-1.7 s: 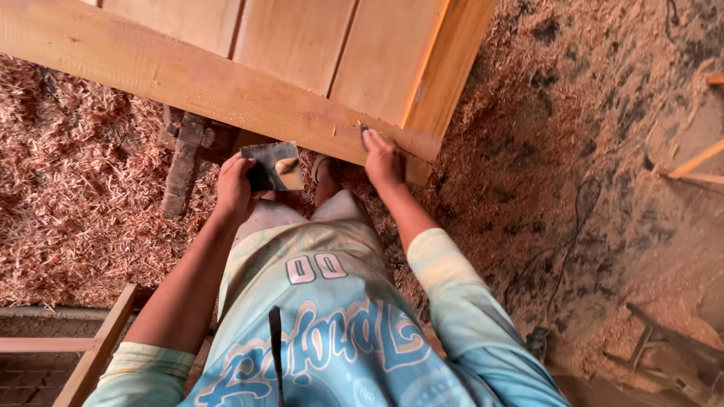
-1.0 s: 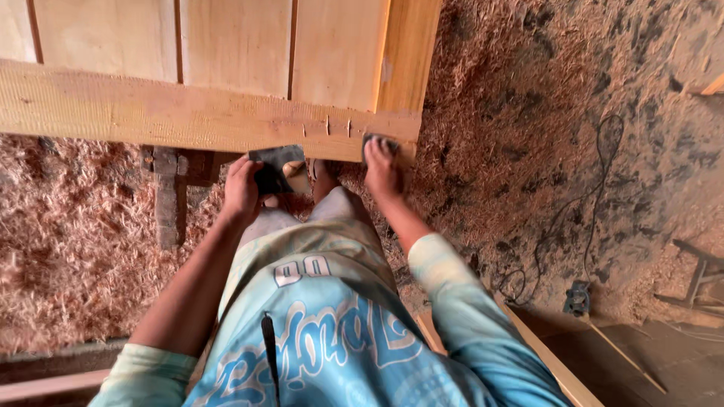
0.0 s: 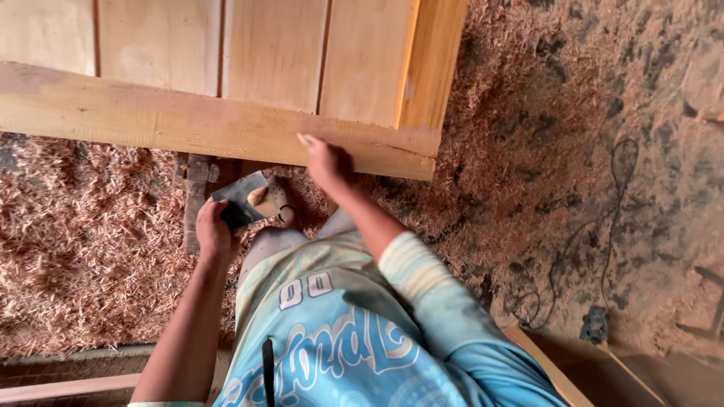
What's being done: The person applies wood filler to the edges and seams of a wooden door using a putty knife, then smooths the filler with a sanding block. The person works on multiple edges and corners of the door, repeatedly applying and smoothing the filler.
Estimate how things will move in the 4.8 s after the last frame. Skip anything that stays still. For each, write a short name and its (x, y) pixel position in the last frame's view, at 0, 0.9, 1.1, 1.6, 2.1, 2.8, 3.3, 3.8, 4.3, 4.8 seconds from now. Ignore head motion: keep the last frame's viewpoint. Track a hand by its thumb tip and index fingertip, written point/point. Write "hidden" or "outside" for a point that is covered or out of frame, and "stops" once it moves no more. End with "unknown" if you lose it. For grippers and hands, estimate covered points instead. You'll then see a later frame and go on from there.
metal scraper with a lump of filler: (244, 200) (293, 200) (291, 198) (294, 204) (293, 202) (330, 161) (332, 167) (402, 241) (418, 221) (427, 185)
dark flat putty knife: (305, 141) (398, 147) (350, 148) (402, 163) (338, 149) (393, 171) (413, 152) (417, 159) (450, 159) (470, 192)
left hand: (224, 202)/(225, 205) (273, 196)/(278, 195) (273, 195)/(273, 199) (275, 200)/(279, 201) (275, 197)/(274, 200) (312, 152)/(318, 148) (319, 174)/(322, 163) (396, 255)/(395, 251) (409, 231)/(410, 225) (418, 193)/(421, 186)
right hand: (318, 151)/(302, 137) (396, 149)/(391, 152) (355, 158)/(350, 152) (412, 174)/(403, 163) (344, 154)/(342, 145) (395, 178)/(384, 165) (430, 145)/(404, 157) (427, 155)/(412, 159) (460, 150)/(447, 160) (480, 182)/(463, 199)

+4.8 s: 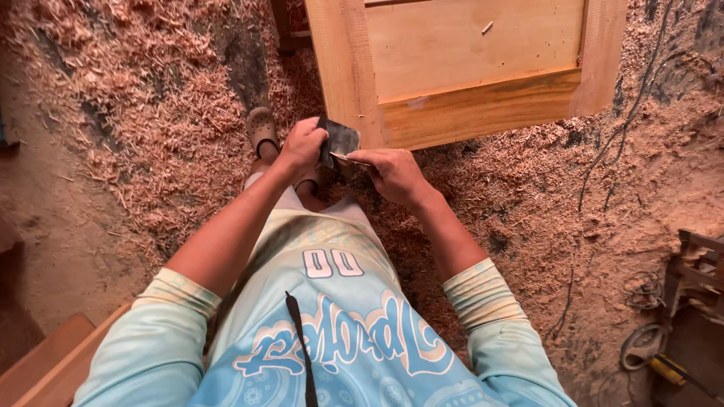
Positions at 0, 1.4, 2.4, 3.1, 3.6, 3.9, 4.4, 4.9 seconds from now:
metal scraper with a lump of filler: (337, 141) (285, 157) (286, 159) (375, 170) (388, 145) (407, 162) (404, 170) (358, 175)
dark flat putty knife: (356, 162) (343, 158) (366, 175) (413, 204) (462, 200) (445, 224) (442, 265) (380, 270)
left hand: (324, 133)/(333, 136) (269, 152)/(273, 150) (270, 155)/(276, 153) (360, 160)/(362, 161) (366, 135)/(374, 132) (386, 146)/(398, 145) (380, 145)/(390, 146) (339, 145)/(347, 150)
right hand: (371, 169)/(347, 155) (360, 162)/(344, 148) (369, 188)/(360, 172) (409, 215)/(419, 196) (465, 213)/(465, 201) (437, 229)/(453, 212) (439, 272)/(456, 261) (380, 277)/(390, 263)

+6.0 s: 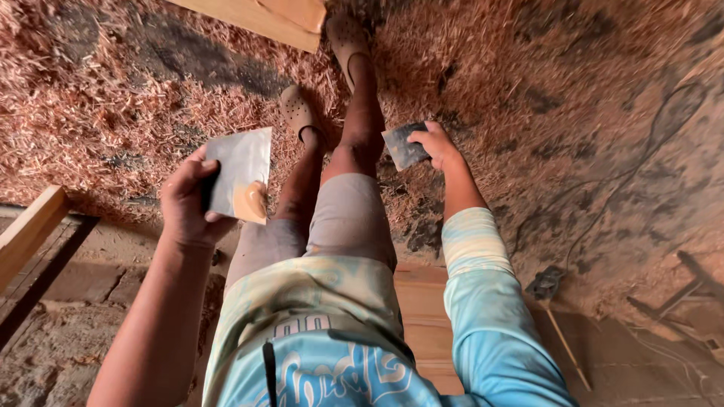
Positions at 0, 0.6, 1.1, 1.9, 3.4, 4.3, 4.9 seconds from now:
metal scraper with a lump of filler: (236, 174) (248, 174) (254, 172) (276, 108) (242, 177) (232, 193) (246, 181)
dark flat putty knife: (408, 145) (385, 139) (372, 128) outside (362, 20) (330, 23) (355, 74)
left hand: (208, 168)/(234, 147) (226, 169)/(246, 151) (230, 167)/(247, 150) (236, 113)/(241, 94) (207, 186)/(216, 176) (199, 199)/(209, 190) (207, 182)/(220, 177)
right hand: (410, 138)/(410, 134) (388, 134)/(386, 127) (370, 124)/(365, 118) outside (371, 24)/(378, 28) (319, 34)/(328, 62) (352, 45)/(357, 49)

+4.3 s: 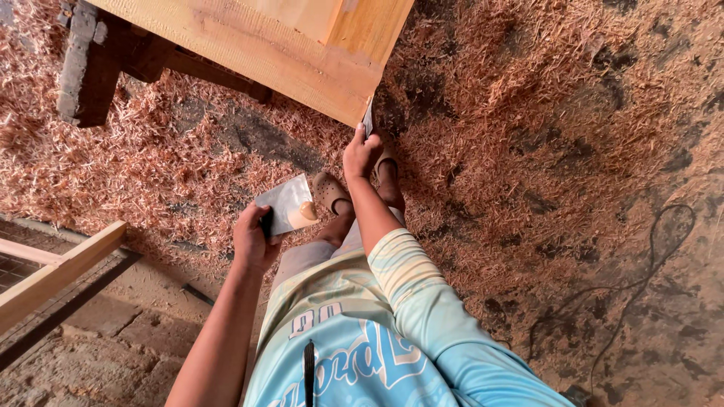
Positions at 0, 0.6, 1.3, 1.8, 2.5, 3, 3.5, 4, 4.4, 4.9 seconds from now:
metal scraper with a lump of filler: (285, 207) (297, 199) (228, 132) (196, 15) outside outside outside outside outside (194, 29)
dark flat putty knife: (369, 118) (381, 152) (389, 124) (370, 106) (344, 80) (311, 59) (254, 24) (248, 27) (360, 48) (317, 22)
left hand: (263, 206)/(271, 202) (272, 194)/(281, 193) (199, 132)/(207, 132) (164, 5)/(164, 5) outside outside outside outside outside (173, 26)/(175, 21)
right hand: (361, 123)/(363, 141) (381, 132)/(384, 136) (389, 127)/(403, 130) (363, 115)/(375, 103) (341, 84)/(358, 69) (298, 74)/(318, 53) (251, 29)/(250, 8) (273, 34)/(247, 26) (366, 60)/(352, 45) (317, 29)/(317, 14)

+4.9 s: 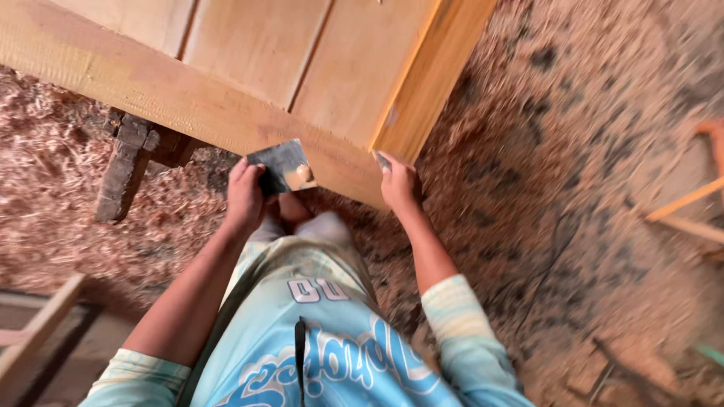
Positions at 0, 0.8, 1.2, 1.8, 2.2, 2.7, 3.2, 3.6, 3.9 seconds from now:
metal scraper with a lump of filler: (281, 168) (409, 160) (503, 166) (448, 133) (475, 64) (452, 25) (433, 27) (398, 76) (377, 114)
dark flat putty knife: (382, 162) (472, 213) (514, 197) (521, 73) outside outside outside (420, 40) (408, 88)
left hand: (261, 166)/(264, 163) (390, 154)/(394, 156) (482, 167)/(486, 169) (432, 138)/(436, 130) (454, 76)/(458, 67) (441, 42)/(444, 33) (423, 44)/(420, 33) (387, 92)/(380, 77) (369, 129)/(362, 119)
right hand: (385, 169)/(381, 153) (474, 214)/(472, 196) (520, 199)/(517, 187) (528, 77)/(521, 72) outside outside outside (428, 20)/(412, 48) (420, 72)/(405, 101)

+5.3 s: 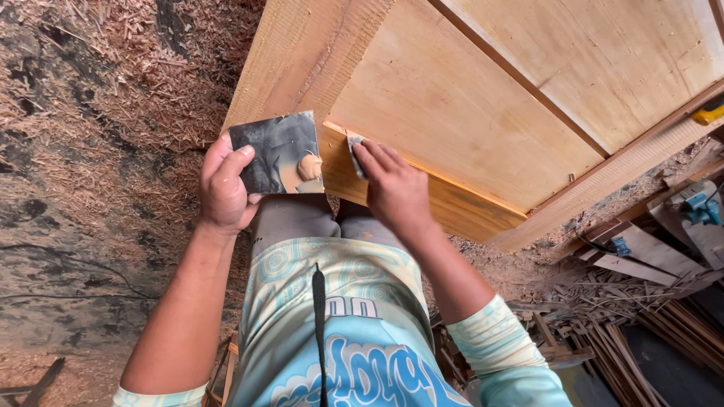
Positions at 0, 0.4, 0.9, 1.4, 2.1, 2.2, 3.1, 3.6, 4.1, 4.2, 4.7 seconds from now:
metal scraper with a lump of filler: (277, 154) (299, 163) (321, 162) (322, 164) (382, 154) (395, 159) (341, 160) (368, 169) (435, 176) (444, 179) (414, 156)
dark flat putty knife: (358, 155) (401, 153) (418, 149) (418, 152) (441, 200) (437, 201) (453, 159) (447, 175) (476, 213) (470, 216) (451, 185)
left hand: (248, 148)/(261, 133) (274, 154)/(287, 138) (299, 155)/(311, 142) (297, 158)/(308, 146) (364, 147)/(377, 133) (378, 153)/(389, 140) (319, 159)/(327, 145) (351, 166)/(360, 157) (422, 168)/(432, 157) (431, 169)/(442, 157) (398, 151)/(407, 139)
right hand: (378, 167)/(356, 141) (403, 171)/(391, 144) (425, 165)/(420, 137) (426, 161)/(411, 144) (452, 208)/(434, 188) (445, 211)/(428, 191) (461, 165)/(445, 147) (457, 183)/(436, 173) (488, 226)/(475, 203) (484, 233)/(470, 209) (465, 201)/(451, 177)

